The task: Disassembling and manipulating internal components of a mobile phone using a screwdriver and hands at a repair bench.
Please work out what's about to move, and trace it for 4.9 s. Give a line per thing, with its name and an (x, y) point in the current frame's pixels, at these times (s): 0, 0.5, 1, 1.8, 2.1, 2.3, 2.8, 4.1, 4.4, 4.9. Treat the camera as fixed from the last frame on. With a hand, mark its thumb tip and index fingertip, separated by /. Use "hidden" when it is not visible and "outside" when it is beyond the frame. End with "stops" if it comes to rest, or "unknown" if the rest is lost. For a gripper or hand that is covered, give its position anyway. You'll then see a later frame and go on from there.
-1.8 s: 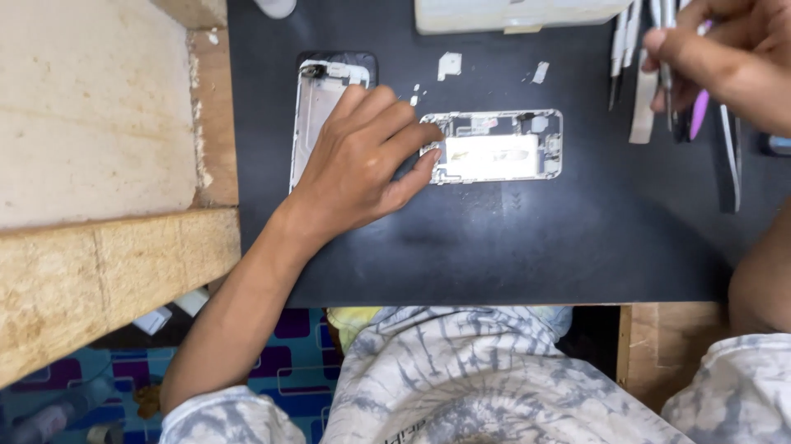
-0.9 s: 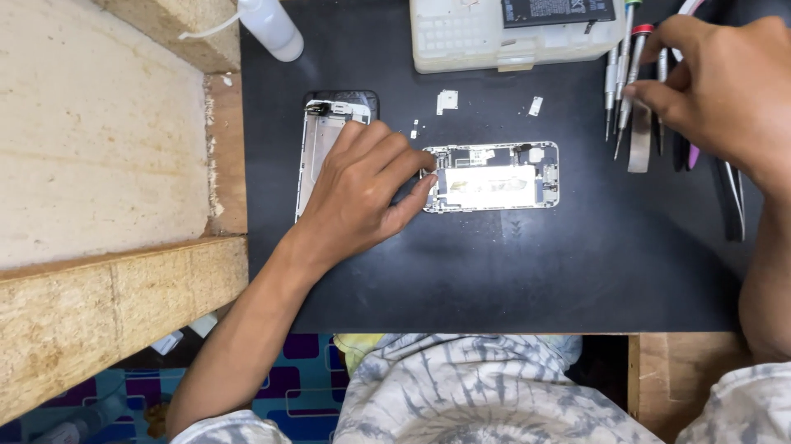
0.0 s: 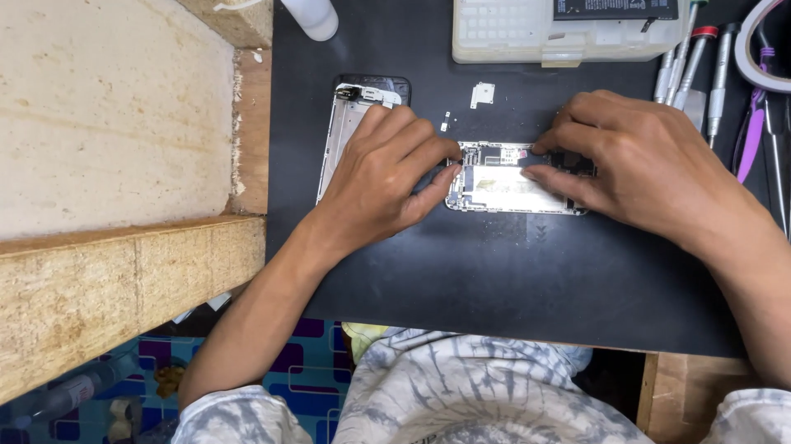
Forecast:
red-capped silver screwdriver: (688, 76) (688, 76) (688, 76) (688, 76) (688, 76) (688, 76) (688, 76) (700, 78) (584, 116) (446, 165)
left hand: (458, 160)/(451, 157) (456, 159)/(450, 157) (456, 162)/(451, 156) (442, 148)/(447, 150) (443, 149)/(449, 151) (446, 151)/(450, 151) (448, 149)/(448, 151) (429, 152)/(427, 148) (473, 219)/(437, 147) (463, 230)/(438, 153)
right hand: (531, 176)/(544, 152) (534, 178)/(552, 147) (534, 172)/(558, 155) (546, 174)/(552, 143) (544, 171)/(551, 144) (597, 131)/(603, 104) (668, 73)/(692, 97) (728, 67)/(707, 38) (623, 83)/(632, 48) (481, 151)/(520, 105)

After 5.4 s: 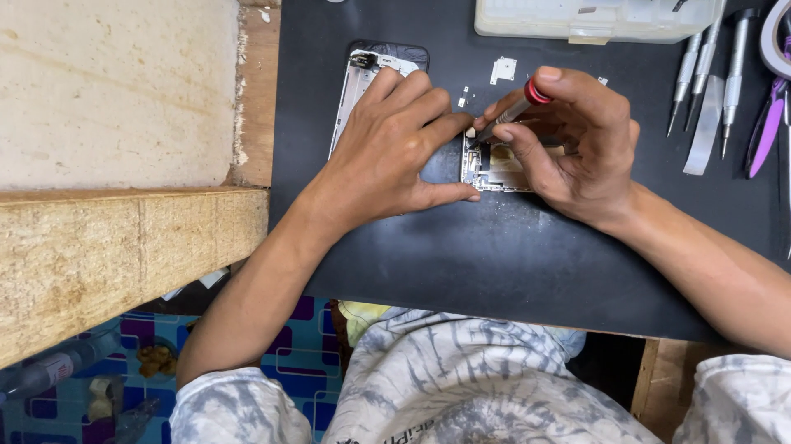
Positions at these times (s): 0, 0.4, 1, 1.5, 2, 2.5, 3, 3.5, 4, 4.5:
red-capped silver screwdriver: (510, 113) (499, 123) (514, 117) (516, 120) (550, 97) (544, 103) (545, 94) (536, 115) (524, 133) (533, 126)
left hand: (480, 203)/(462, 122) (482, 203)/(463, 122) (482, 202)/(462, 123) (486, 200)/(461, 124) (487, 197)/(469, 121) (461, 150)/(461, 134) (454, 142)/(457, 131) (448, 136)/(454, 127) (452, 130)/(455, 130) (459, 131)/(457, 128)
right hand: (503, 127)/(546, 80) (490, 139)/(531, 94) (494, 135)/(538, 92) (484, 137)/(543, 89) (496, 126)/(580, 53) (494, 127)/(572, 56) (494, 122)/(570, 47) (488, 135)/(556, 74) (488, 147)/(536, 103) (492, 141)/(543, 95)

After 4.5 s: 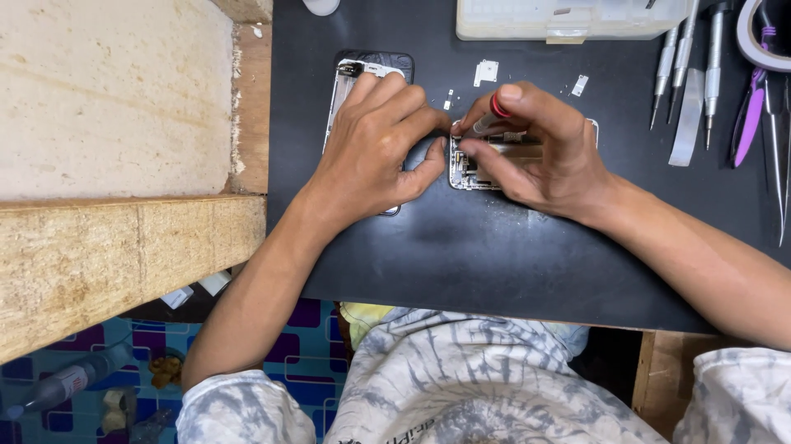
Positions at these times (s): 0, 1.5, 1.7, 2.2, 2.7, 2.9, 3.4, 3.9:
red-capped silver screwdriver: (486, 121) (600, 23) (604, 23) (585, 40) (518, 79) (512, 81) (510, 85) (514, 98)
left hand: (441, 131)/(439, 129) (490, 95)/(485, 116) (490, 92)/(483, 118) (474, 86)/(480, 80) (448, 114)/(447, 113) (445, 126)/(441, 125) (452, 146)/(446, 136) (447, 140)/(445, 135)
right hand: (472, 140)/(510, 93) (603, 2)/outside (599, 7)/outside (558, 50)/outside (485, 113)/(547, 45) (483, 115)/(543, 48) (485, 113)/(546, 47) (481, 129)/(544, 64)

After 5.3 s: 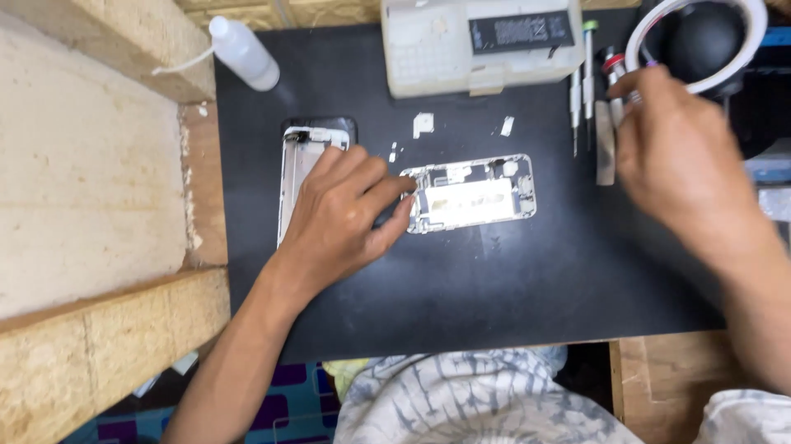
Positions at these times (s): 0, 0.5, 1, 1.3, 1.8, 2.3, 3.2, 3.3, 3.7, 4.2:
red-capped silver screwdriver: (615, 96) (597, 95) (579, 103) stops
left hand: (412, 190)/(405, 188) (410, 192)/(406, 187) (407, 190)/(403, 184) (406, 192)/(403, 186) (405, 190)/(402, 186) (406, 195)/(401, 189) (403, 221)/(415, 220) stops
right hand: (636, 112)/(619, 91) (601, 117)/(599, 58) (477, 194)/(485, 164) (466, 187)/(467, 168) (468, 183)/(475, 160) (467, 179)/(476, 161) (471, 181)/(464, 160) (474, 179)/(465, 157) (478, 182)/(472, 160) (474, 185)/(474, 165)

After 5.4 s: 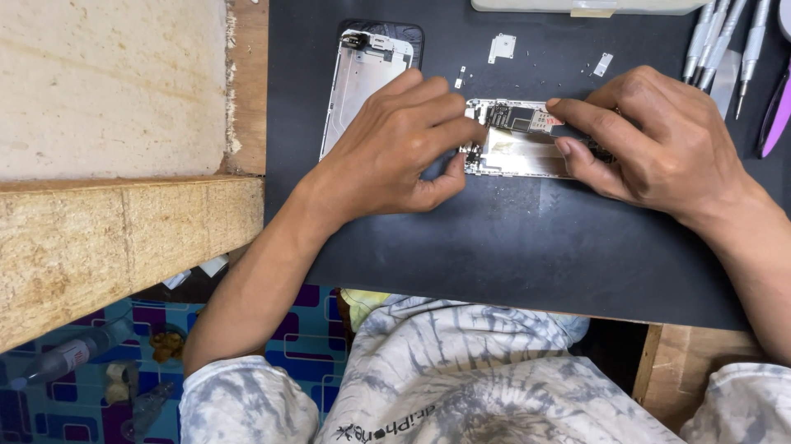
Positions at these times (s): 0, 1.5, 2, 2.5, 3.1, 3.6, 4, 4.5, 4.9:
L-shaped phone logic board: (535, 120) (578, 84) outside outside (574, 31) stops
left hand: (460, 147)/(475, 139) (465, 106)/(466, 98) (491, 115)/(483, 98) (494, 124)/(488, 110) (495, 110)/(499, 74) (497, 110)/(508, 69) (502, 120)/(509, 88) (496, 119)/(502, 91) (496, 185)/(479, 98)
right hand: (560, 139)/(559, 102) (606, 82)/(605, 66) outside outside (606, 39)/(601, 17) (609, 33)/(608, 26) (605, 29)/(618, 28) (616, 25)/(636, 20) (612, 152)/(649, 100)

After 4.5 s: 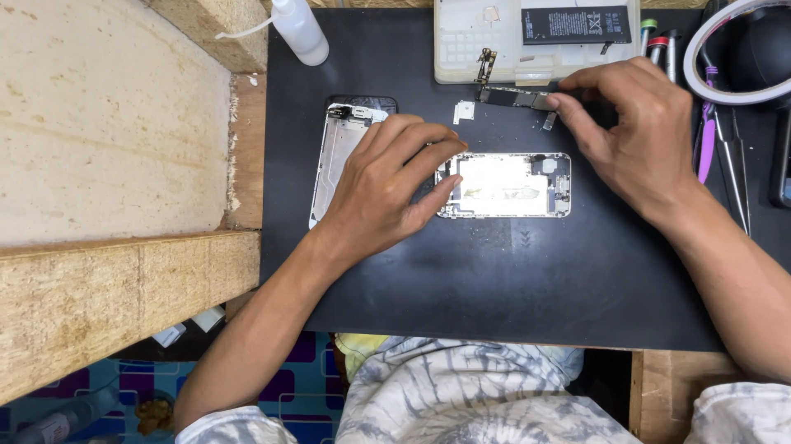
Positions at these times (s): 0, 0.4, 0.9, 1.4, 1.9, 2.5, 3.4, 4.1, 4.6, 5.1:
red-capped silver screwdriver: (655, 57) (655, 57) (655, 57) (655, 57) (655, 57) (655, 57) (691, 78) (704, 96) (696, 91) (674, 113)
left hand: (460, 172)/(461, 149) (466, 226)/(443, 156) (456, 225)/(441, 161) (461, 221)/(441, 169) (461, 224)/(439, 169) (461, 227)/(441, 174) (461, 230)/(440, 175) (461, 228)/(446, 170) stops
right hand: (552, 92)/(568, 89) (564, 193)/(588, 149) (555, 226)/(577, 174) (557, 226)/(582, 172) (572, 203)/(582, 155) (651, 96)/(670, 104) (703, 56)/(700, 80) (602, 139)/(697, 89) (586, 141)/(669, 113) (580, 163)/(657, 129)

